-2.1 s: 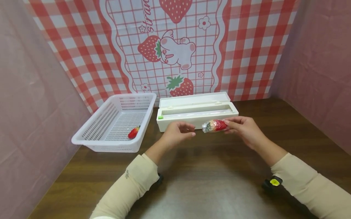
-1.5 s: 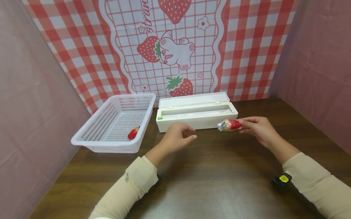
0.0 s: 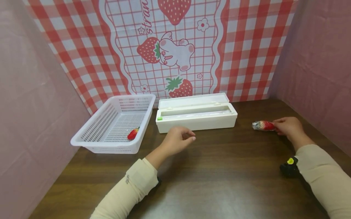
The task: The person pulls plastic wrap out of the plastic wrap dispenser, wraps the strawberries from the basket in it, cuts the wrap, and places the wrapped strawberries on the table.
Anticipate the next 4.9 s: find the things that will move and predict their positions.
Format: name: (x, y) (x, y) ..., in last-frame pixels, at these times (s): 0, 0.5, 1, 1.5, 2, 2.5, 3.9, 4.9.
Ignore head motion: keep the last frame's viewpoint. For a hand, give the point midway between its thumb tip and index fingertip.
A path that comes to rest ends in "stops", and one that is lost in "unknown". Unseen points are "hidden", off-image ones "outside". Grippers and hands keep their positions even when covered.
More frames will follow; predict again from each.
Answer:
left hand: (198, 137) (196, 135) (188, 113) (185, 111) (184, 112) (185, 112) (184, 110) (182, 110)
right hand: (275, 124) (271, 114) (229, 109) (224, 113) (227, 112) (229, 112) (213, 111) (222, 109)

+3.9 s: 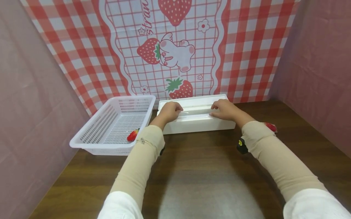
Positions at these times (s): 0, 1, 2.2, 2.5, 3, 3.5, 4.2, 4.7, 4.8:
clear plastic wrap sheet: (196, 116) (198, 114) (196, 115) (196, 114) (196, 113) (196, 111) (196, 109) stops
left hand: (184, 111) (183, 111) (170, 111) (170, 111) (171, 111) (171, 110) (170, 106) (167, 104) (166, 103)
right hand: (214, 112) (223, 110) (225, 111) (227, 113) (227, 107) (228, 104) (229, 100) (231, 95) (231, 94)

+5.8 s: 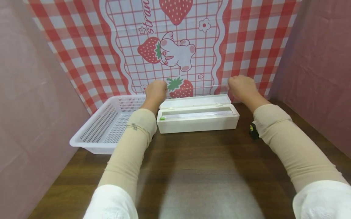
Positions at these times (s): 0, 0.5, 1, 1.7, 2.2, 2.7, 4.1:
clear plastic wrap sheet: (197, 102) (197, 99) (197, 97) (198, 93) (198, 90) (198, 87) (198, 80)
left hand: (167, 93) (166, 91) (166, 85) (166, 78) (165, 74) (162, 69) (162, 53)
right hand: (234, 87) (235, 82) (235, 78) (236, 72) (237, 67) (238, 61) (244, 46)

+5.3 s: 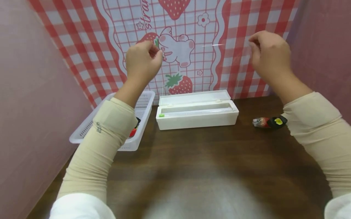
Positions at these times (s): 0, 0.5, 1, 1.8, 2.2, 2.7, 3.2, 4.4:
clear plastic wrap sheet: (200, 78) (207, 92) (212, 114) (202, 149) (201, 146) (201, 150) (201, 152) (199, 153)
left hand: (162, 52) (173, 88) (185, 128) (172, 171) (172, 178) (172, 187) (179, 174) (141, 110)
right hand: (253, 41) (263, 64) (270, 94) (248, 164) (243, 172) (246, 178) (235, 167) (224, 155)

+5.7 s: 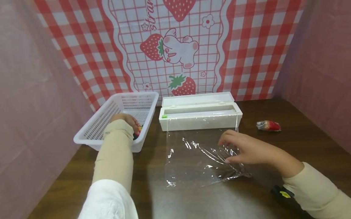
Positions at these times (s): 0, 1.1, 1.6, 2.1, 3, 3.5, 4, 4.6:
red strawberry with green leaves: (138, 130) (138, 115) (140, 106) (159, 109) (198, 149) (207, 160) (207, 162) (206, 164)
left hand: (142, 129) (144, 116) (145, 106) (163, 111) (202, 151) (210, 161) (210, 163) (191, 178)
right hand: (225, 153) (226, 152) (226, 152) (228, 154) (228, 155) (228, 158) (238, 171) (247, 175)

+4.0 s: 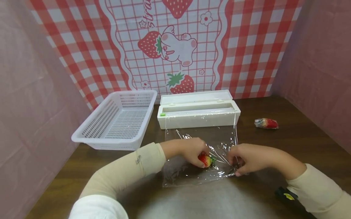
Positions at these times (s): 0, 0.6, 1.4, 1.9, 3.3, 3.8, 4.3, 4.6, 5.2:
red strawberry with green leaves: (206, 160) (204, 163) (204, 163) (204, 163) (204, 163) (203, 160) (204, 157) (204, 153) (203, 148)
clear plastic wrap sheet: (202, 150) (203, 150) (203, 148) (203, 143) (202, 142) (202, 138) (202, 136) (203, 133) (202, 130)
left hand: (208, 161) (190, 176) (168, 179) (171, 165) (167, 158) (200, 163) (202, 157) (200, 149) (200, 145)
right hand: (236, 169) (245, 173) (250, 172) (246, 162) (244, 158) (216, 162) (213, 156) (212, 149) (209, 143)

